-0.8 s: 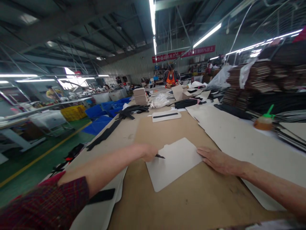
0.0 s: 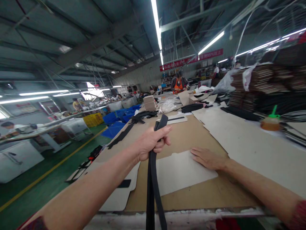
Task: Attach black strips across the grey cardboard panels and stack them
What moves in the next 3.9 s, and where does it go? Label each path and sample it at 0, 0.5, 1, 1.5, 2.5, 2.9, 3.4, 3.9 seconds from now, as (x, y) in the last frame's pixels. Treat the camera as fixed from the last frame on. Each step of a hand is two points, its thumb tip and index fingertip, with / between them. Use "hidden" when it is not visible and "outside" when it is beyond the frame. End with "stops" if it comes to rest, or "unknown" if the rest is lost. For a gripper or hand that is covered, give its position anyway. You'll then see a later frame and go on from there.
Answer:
bundle of black strips: (153, 157) (176, 181) (175, 187) (175, 202) (152, 171) stops
black strip: hidden hidden hidden (196, 195) (179, 169) stops
left hand: (172, 127)/(174, 133) (168, 144)/(173, 148) (179, 199)/(181, 182) (179, 227)/(179, 199) (158, 171)/(155, 168) stops
right hand: (194, 157)/(191, 152) (173, 202)/(165, 197) (188, 218)/(184, 229) (204, 182)/(200, 185) (204, 162)/(203, 160) (203, 165)/(202, 163) stops

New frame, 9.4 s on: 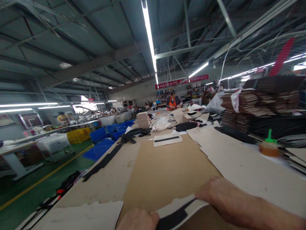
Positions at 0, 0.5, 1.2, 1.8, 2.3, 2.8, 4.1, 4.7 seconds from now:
grey cardboard panel: (172, 172) (166, 143) (167, 140) (169, 142) stops
grey cardboard panel: (270, 188) (270, 188) (270, 188) (270, 188) outside outside outside outside
bundle of black strips: hidden (143, 151) (161, 145) hidden hidden outside outside outside
black strip: (176, 175) (167, 142) stops

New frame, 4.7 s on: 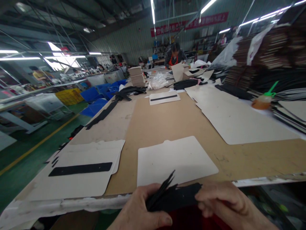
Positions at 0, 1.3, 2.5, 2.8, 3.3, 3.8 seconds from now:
bundle of black strips: (159, 194) (140, 168) (143, 165) (145, 161) (145, 160) (149, 161)
black strip: (177, 197) (171, 156) stops
left hand: (172, 224)/(174, 202) (147, 169)/(145, 166) (143, 169)/(146, 167) (143, 167)/(145, 163) (143, 167)/(145, 166) (143, 168)/(148, 161)
right hand: (209, 203)/(196, 201) (196, 148)/(197, 147) (195, 151)/(197, 151) stops

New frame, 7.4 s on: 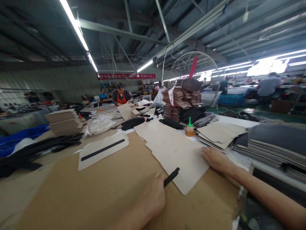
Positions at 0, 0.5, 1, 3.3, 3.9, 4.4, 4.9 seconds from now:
grey cardboard panel: (184, 165) (185, 165) outside outside stops
bundle of black strips: hidden (179, 180) outside hidden hidden hidden hidden
right hand: (202, 152)/(201, 151) (205, 154)/(205, 154) (210, 212)/(202, 203) outside/(161, 229) outside/(161, 225) outside/(161, 229) outside/(163, 229)

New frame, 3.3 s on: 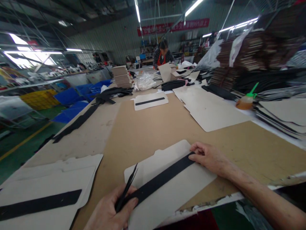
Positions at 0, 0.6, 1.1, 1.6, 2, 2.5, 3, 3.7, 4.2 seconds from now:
bundle of black strips: (125, 191) (126, 190) (126, 190) (133, 192) (134, 186) (135, 185) (138, 186) (155, 207) hidden
black strip: (162, 178) (162, 178) (162, 177) (166, 176) (167, 175) (167, 175) (167, 174) (165, 175) (166, 178)
right hand: (191, 157)/(192, 154) (191, 155)/(192, 153) (191, 156)/(191, 155) (191, 156)/(192, 156) (191, 157)/(192, 156) (191, 157)/(192, 157) (191, 156)/(192, 159) (204, 170)/(186, 163) (204, 174)/(188, 173)

